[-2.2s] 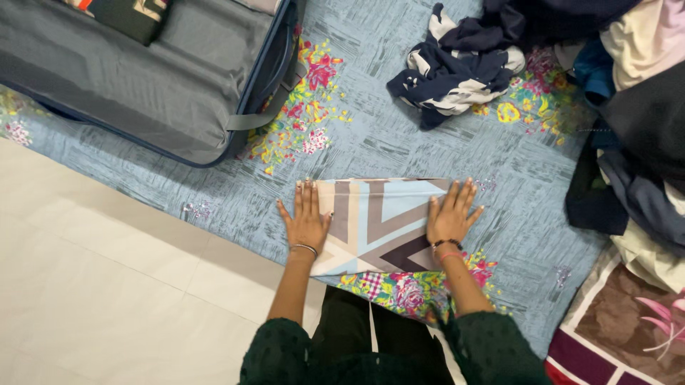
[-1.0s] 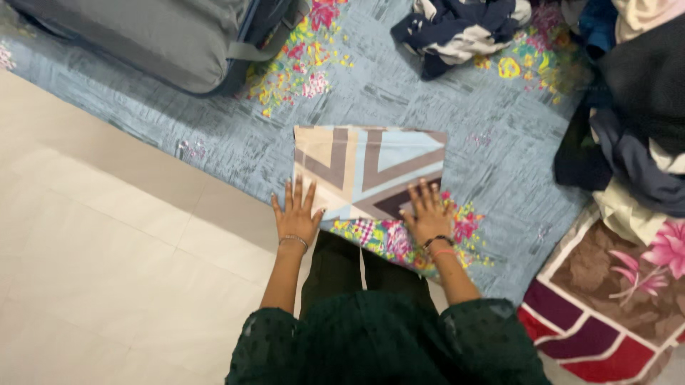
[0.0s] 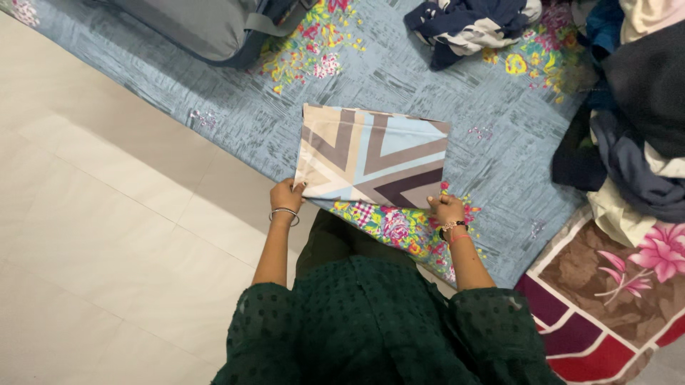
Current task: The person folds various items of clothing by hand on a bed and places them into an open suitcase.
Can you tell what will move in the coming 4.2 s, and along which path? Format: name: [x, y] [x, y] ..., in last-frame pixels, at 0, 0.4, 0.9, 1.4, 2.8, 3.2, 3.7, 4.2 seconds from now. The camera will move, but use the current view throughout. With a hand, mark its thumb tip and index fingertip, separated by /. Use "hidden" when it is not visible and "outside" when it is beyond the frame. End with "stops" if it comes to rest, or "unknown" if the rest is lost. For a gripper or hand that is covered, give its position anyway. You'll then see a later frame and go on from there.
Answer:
geometric patterned beige and blue cloth: [371, 156] [373, 162] [381, 158] [391, 140] [384, 111] [381, 106] [357, 107] [355, 99]
left hand: [305, 182]/[300, 186] [309, 185]/[300, 184] [322, 161]/[310, 128] [324, 139]/[327, 105] [356, 149]/[353, 126] [387, 101]/[392, 98] [374, 145]/[377, 137] [310, 139]/[322, 136]
right hand: [428, 195]/[430, 200] [429, 196]/[433, 202] [433, 172]/[432, 168] [448, 158]/[451, 142] [438, 150]/[462, 137] [433, 130]/[445, 112] [383, 129]/[394, 97] [327, 132]/[332, 97]

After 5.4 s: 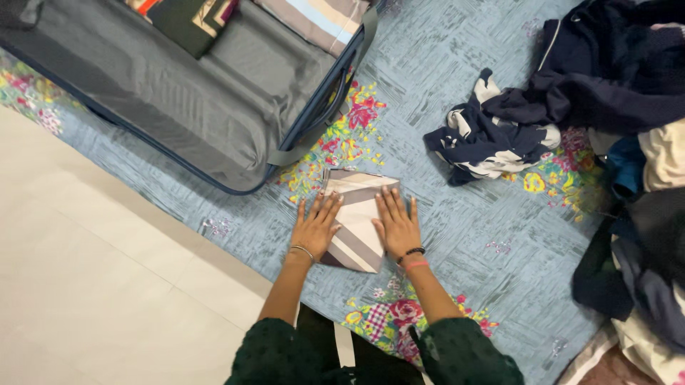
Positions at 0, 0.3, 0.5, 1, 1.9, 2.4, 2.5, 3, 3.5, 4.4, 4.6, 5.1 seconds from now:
geometric patterned beige and blue cloth: [359, 220] [360, 220] [358, 223] [369, 207] [364, 200] [362, 200] [362, 200] [367, 203] [366, 199] [360, 231] [349, 263] [306, 286]
left hand: [338, 226]/[339, 198] [324, 232]/[341, 215] [319, 233]/[339, 218] [338, 226]/[331, 203] [339, 183]/[329, 195] [335, 187]/[327, 198] [334, 186]/[325, 196] [355, 193]/[348, 180] [350, 178]/[343, 173] [335, 207]/[323, 218] [316, 238]/[311, 240] [255, 285]/[259, 270]
right hand: [374, 222]/[381, 195] [392, 250]/[378, 230] [387, 253]/[374, 232] [401, 229]/[401, 217] [399, 191]/[401, 206] [398, 187]/[403, 191] [397, 185]/[401, 190] [396, 189]/[397, 185] [394, 181]/[397, 176] [386, 202]/[390, 220] [378, 236]/[373, 243] [306, 305]/[322, 277]

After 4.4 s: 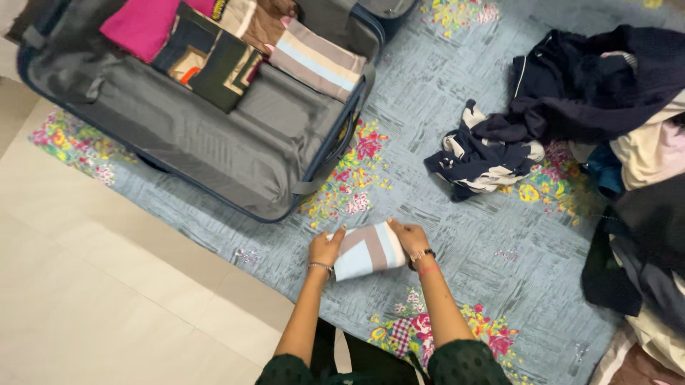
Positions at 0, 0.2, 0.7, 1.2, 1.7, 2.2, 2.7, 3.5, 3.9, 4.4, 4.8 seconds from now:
geometric patterned beige and blue cloth: [368, 250] [362, 277] [330, 288] [297, 283] [277, 218] [270, 147] [258, 128] [258, 122] [252, 109] [270, 94] [270, 94]
left hand: [344, 230]/[333, 242] [330, 256]/[325, 259] [282, 297]/[284, 284] [263, 285]/[258, 257] [233, 216]/[236, 190] [237, 142]/[248, 116] [227, 118]/[237, 95] [222, 111]/[230, 90] [229, 113]/[229, 85] [231, 123]/[229, 93] [220, 127]/[223, 97]
right hand: [389, 221]/[394, 238] [385, 249]/[381, 258] [329, 309]/[340, 284] [288, 296]/[299, 270] [274, 220]/[288, 200] [268, 148]/[286, 134] [258, 131]/[279, 117] [261, 128]/[287, 116] [236, 105]/[249, 81] [232, 109]/[246, 83] [222, 116]/[236, 89]

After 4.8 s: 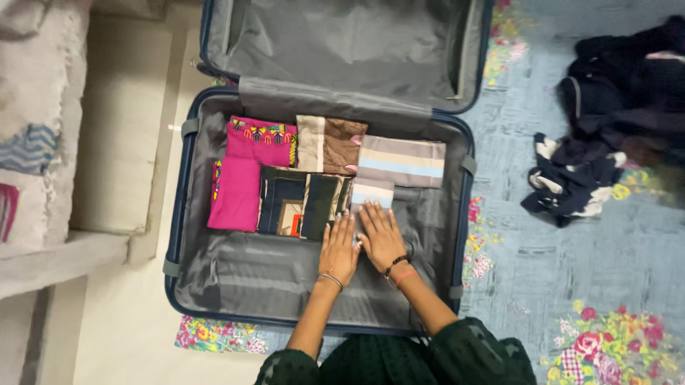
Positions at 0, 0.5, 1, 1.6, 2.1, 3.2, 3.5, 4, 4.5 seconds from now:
left hand: [358, 244]/[350, 216] [420, 312]/[421, 276] outside/[559, 371] outside outside outside outside outside [672, 255]/[652, 242]
right hand: [360, 234]/[363, 206] [419, 311]/[429, 276] outside/[566, 372] outside outside outside outside outside outside

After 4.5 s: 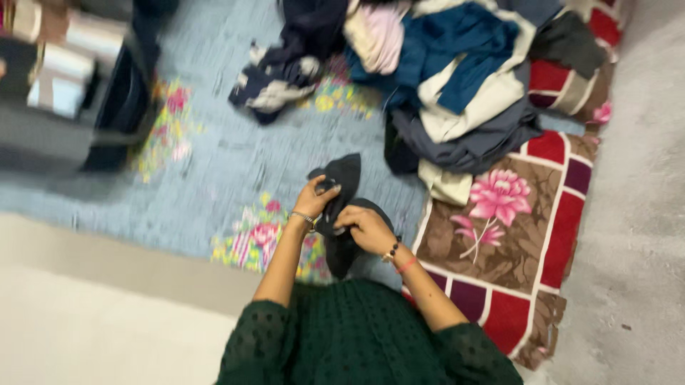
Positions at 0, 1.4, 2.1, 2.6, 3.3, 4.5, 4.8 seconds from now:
black T-shirt with white print: [344, 206] [197, 194] [202, 178] [218, 192] [225, 198] [283, 195] [280, 194]
left hand: [329, 184]/[327, 177] [27, 207]/[34, 199] [205, 242]/[201, 251] [271, 274]/[260, 272] [276, 269]/[282, 270] [317, 256]/[315, 252] [228, 247]/[223, 247]
right hand: [356, 231]/[336, 226] [266, 107]/[266, 103] [311, 117]/[308, 120] [313, 188]/[308, 172] [297, 191]/[288, 191] [335, 263]/[323, 251] [304, 272]/[298, 259]

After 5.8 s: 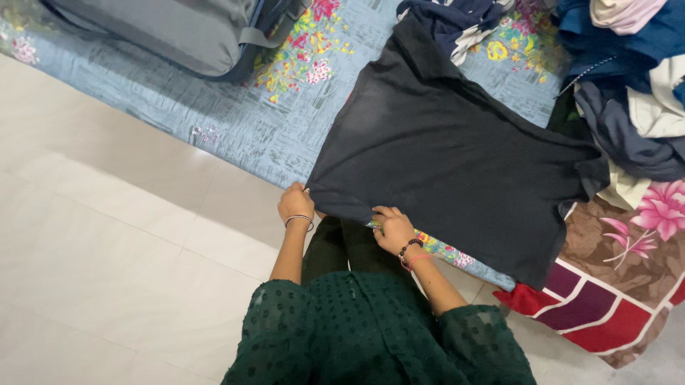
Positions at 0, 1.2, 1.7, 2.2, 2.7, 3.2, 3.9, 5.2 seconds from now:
black T-shirt with white print: [449, 158] [446, 163] [444, 167] [445, 186] [451, 192] [448, 202] [444, 205] [481, 206]
left hand: [307, 189]/[302, 186] [330, 121]/[325, 108] [361, 80]/[361, 90] [363, 89]/[360, 88] [359, 105]/[364, 92] [375, 200]/[380, 183] [431, 196]/[429, 193] [569, 260]/[576, 230]
right hand: [378, 230]/[375, 220] [405, 84]/[409, 51] [422, 59]/[417, 48] [378, 157]/[368, 148] [373, 176]/[370, 164] [438, 228]/[443, 206] [529, 219]/[544, 214] [586, 212]/[577, 206]

